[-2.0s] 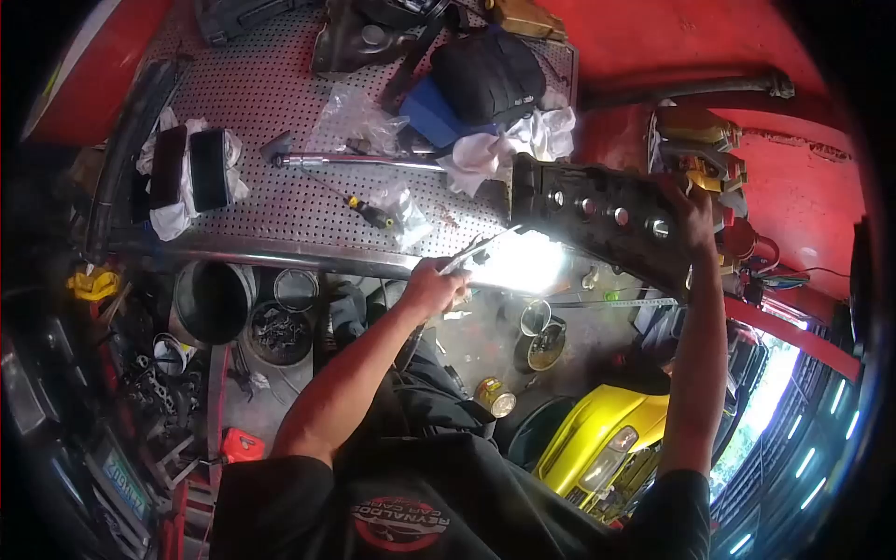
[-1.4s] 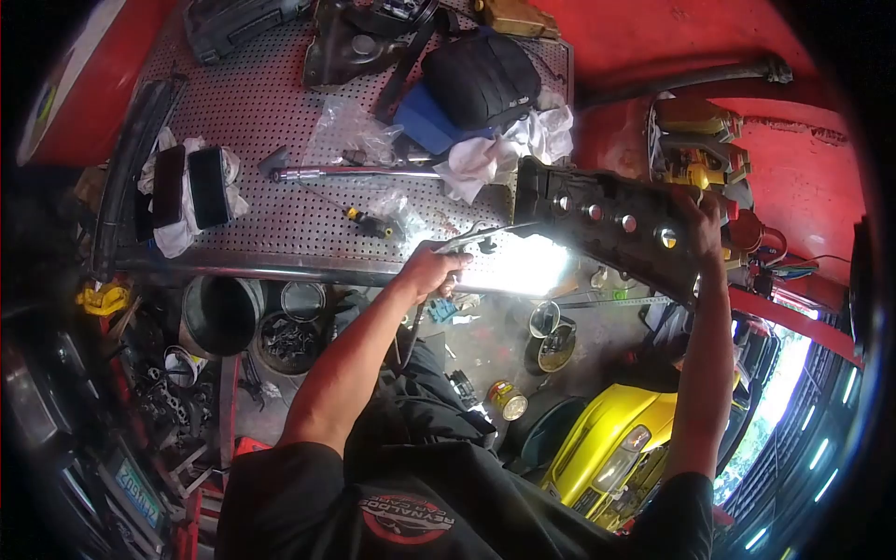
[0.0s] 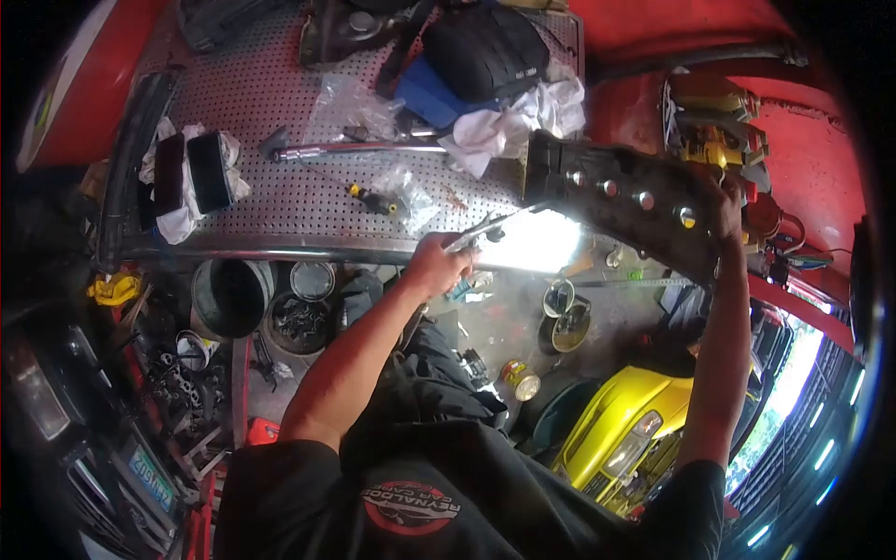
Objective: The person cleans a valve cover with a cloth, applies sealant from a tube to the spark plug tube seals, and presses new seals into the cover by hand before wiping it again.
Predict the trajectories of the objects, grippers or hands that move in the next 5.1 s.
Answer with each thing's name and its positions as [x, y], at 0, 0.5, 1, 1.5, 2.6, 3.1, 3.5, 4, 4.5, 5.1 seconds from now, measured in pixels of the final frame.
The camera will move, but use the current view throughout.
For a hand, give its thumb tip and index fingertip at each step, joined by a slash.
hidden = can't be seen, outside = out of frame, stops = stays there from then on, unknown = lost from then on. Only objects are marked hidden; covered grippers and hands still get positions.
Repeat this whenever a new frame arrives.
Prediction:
air blow gun with hose: [479, 231] [477, 225] [491, 210] [498, 176] [491, 190] [502, 257] [542, 279] [523, 283] [545, 320] [538, 322]
left hand: [478, 257]/[474, 263] [473, 244]/[467, 243] [488, 227]/[480, 218] [500, 198]/[494, 203] [494, 211]/[493, 215] [494, 279]/[492, 286] [533, 317]/[526, 317] [516, 309]/[511, 309] [537, 343]/[530, 327] [527, 353]/[519, 343]

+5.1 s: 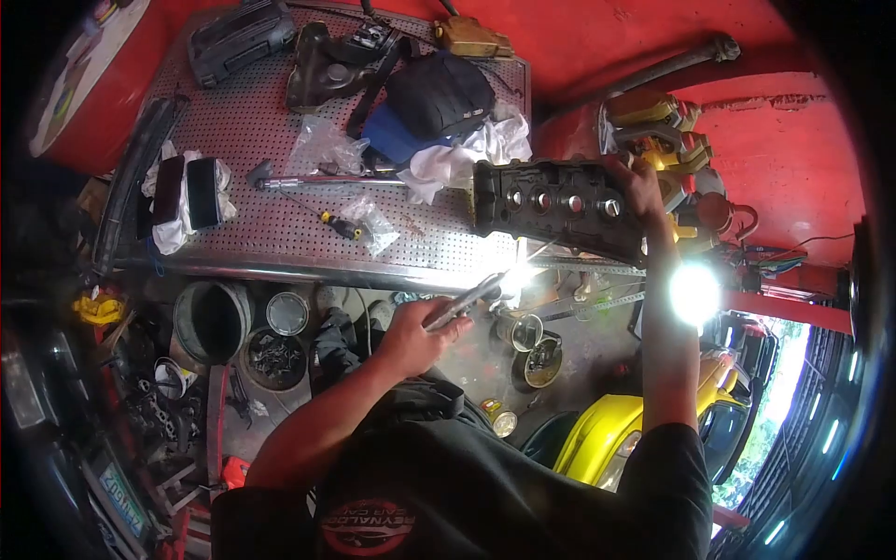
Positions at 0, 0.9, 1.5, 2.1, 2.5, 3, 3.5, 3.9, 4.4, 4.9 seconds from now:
yellow valve cover with metal underside: [560, 206] [563, 209] [569, 179] [567, 176] [576, 180] [576, 188] [577, 174] [569, 181] stops
air blow gun with hose: [473, 295] [292, 191] [254, 150] stops
white wiping cloth: [437, 169] [437, 169] [453, 164] [581, 219] [572, 218] [540, 227] [585, 191] [574, 183] [583, 174] [539, 187]
left hand: [467, 326]/[461, 322] [293, 177]/[307, 189] [427, 181]/[429, 138] [592, 203]/[598, 184] [599, 207]/[602, 208] [545, 218]/[546, 212] [607, 208]/[618, 200] [601, 208]/[613, 181] [613, 197]/[613, 179] [531, 176]/[537, 179]
right hand: [609, 160]/[604, 166] [614, 165]/[609, 166] [617, 153]/[616, 154] [620, 154]/[619, 157] [624, 175]/[625, 161] [630, 165]/[621, 171] [628, 159]/[620, 166] [628, 161]/[616, 167] [630, 157]/[625, 168] [637, 164]/[624, 174]

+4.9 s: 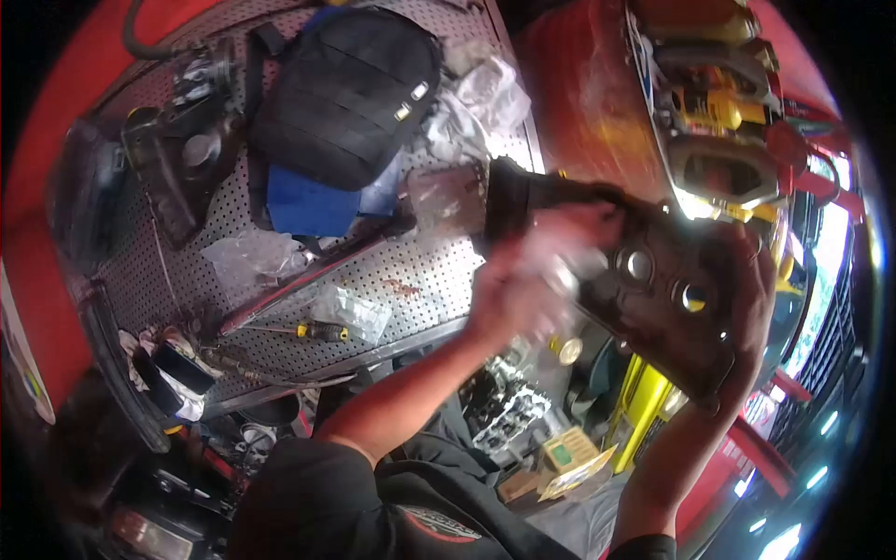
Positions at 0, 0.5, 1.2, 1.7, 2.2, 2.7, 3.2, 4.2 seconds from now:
yellow valve cover with metal underside: [613, 266] [632, 278] [595, 290] [592, 346] [587, 387] [575, 389] [595, 400] [607, 441]
white wiping cloth: [563, 249] [469, 204] hidden hidden hidden hidden hidden [556, 373]
left hand: [546, 274]/[558, 265] [516, 237]/[513, 219] [458, 238]/[453, 201] [578, 379]/[583, 337] [563, 397]/[562, 362] [482, 402]/[480, 361] [476, 380]/[479, 343] [573, 464]/[601, 447]
right hand: [741, 234]/[712, 234] [729, 250]/[708, 233] [662, 230]/[656, 201] unknown

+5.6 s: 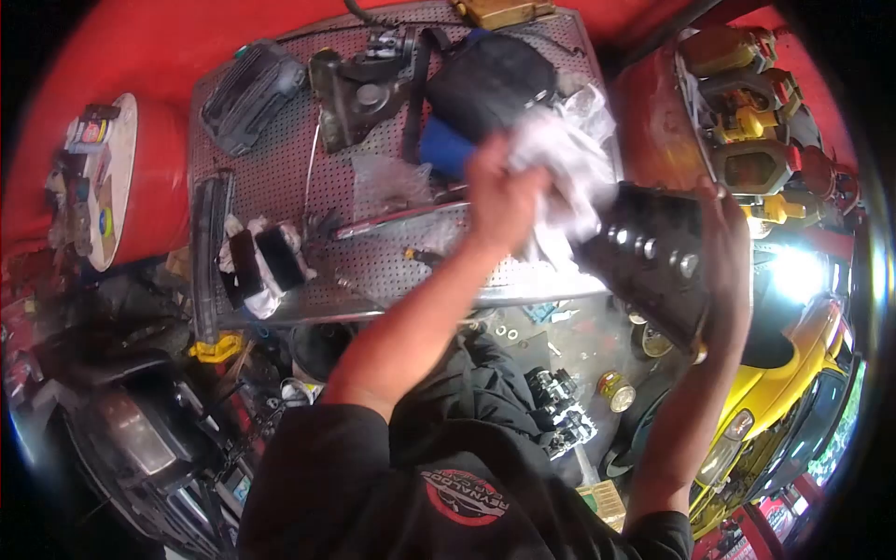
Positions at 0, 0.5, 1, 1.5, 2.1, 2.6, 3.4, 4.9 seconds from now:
yellow valve cover with metal underside: [647, 255] [633, 248] [635, 244] [621, 242] [628, 230] [637, 238] [628, 243] [637, 236]
air blow gun with hose: [316, 225] [315, 227] [291, 268] [476, 428] [533, 393] [529, 425] [494, 341] [502, 313]
white wiping cloth: [560, 179] [433, 83] stops
left hand: [537, 169]/[547, 147] [332, 235]/[300, 240] [332, 292]/[321, 286] [470, 456]/[470, 428] [542, 406]/[539, 388] [520, 445]/[528, 422] [502, 349]/[505, 347] [514, 319]/[513, 317]
right hand: [705, 180]/[699, 182] [712, 232]/[707, 191] [685, 169]/[690, 160] [672, 161]/[672, 133] [681, 137]/[674, 108] [696, 202]/[684, 156] [704, 213]/[693, 153] [711, 204]/[703, 149]

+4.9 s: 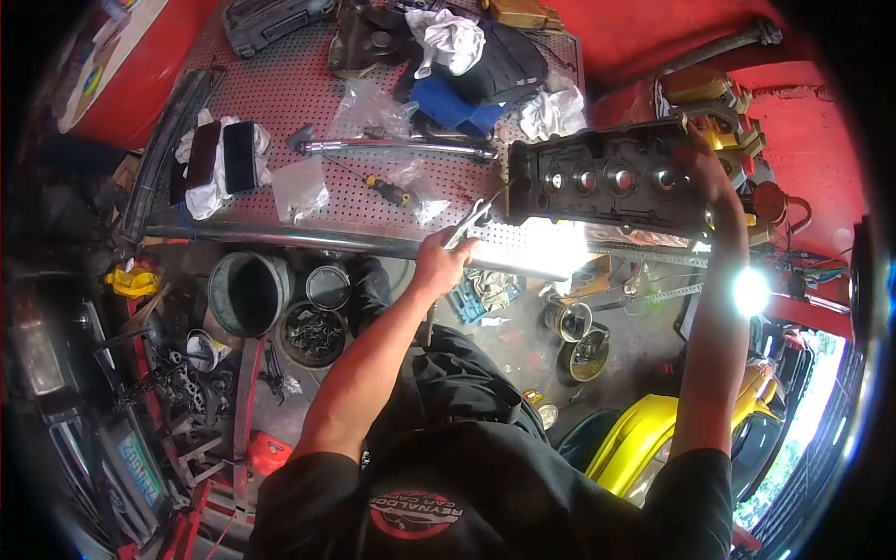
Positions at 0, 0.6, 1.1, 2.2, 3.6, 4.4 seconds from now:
yellow valve cover with metal underside: [606, 181] [612, 182] [612, 179] [611, 169] [609, 182] [571, 285]
air blow gun with hose: [469, 223] [494, 226] [514, 243] [543, 357] [479, 370] [326, 104]
left hand: [476, 242]/[474, 243] [492, 250]/[486, 248] [499, 278]/[493, 272] [493, 387]/[497, 355] [469, 378]/[471, 353] [320, 111]/[298, 93]
right hand: [676, 151]/[670, 116] [678, 154]/[670, 121] [677, 156]/[678, 124] [655, 116]/[647, 107] [675, 140]/[659, 136] [614, 357]/[616, 347]

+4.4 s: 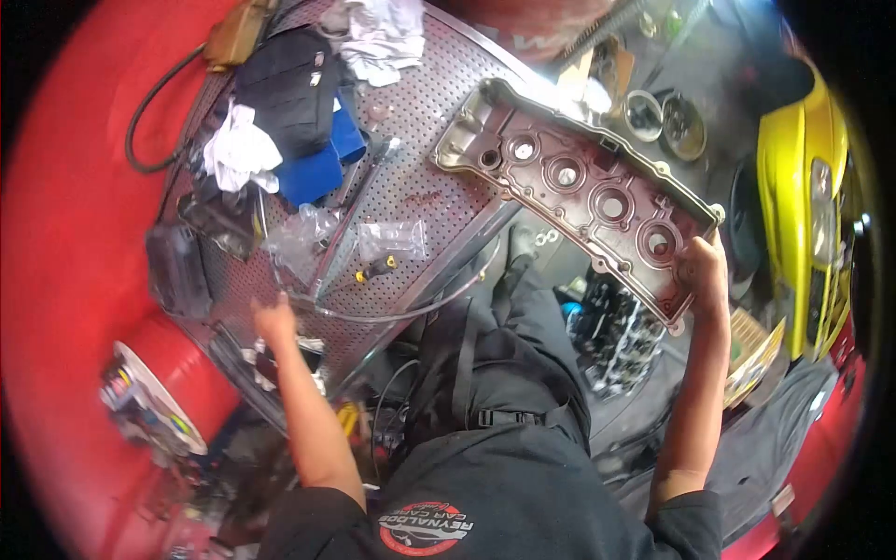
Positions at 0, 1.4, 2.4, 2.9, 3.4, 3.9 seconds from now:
yellow valve cover with metal underside: [581, 193] [552, 250] [462, 170] stops
air blow gun with hose: [274, 277] [470, 278] hidden hidden hidden hidden
left hand: [278, 292]/[256, 300] [541, 231]/[527, 230] [417, 114]/[414, 110] [406, 121]/[385, 102] [488, 364]/[487, 348] [464, 319]/[431, 324]
right hand: [690, 240]/[687, 216] [607, 328]/[604, 330] [487, 276]/[490, 268] [513, 280]/[515, 270] [551, 383]/[526, 377] [623, 410]/[616, 396]

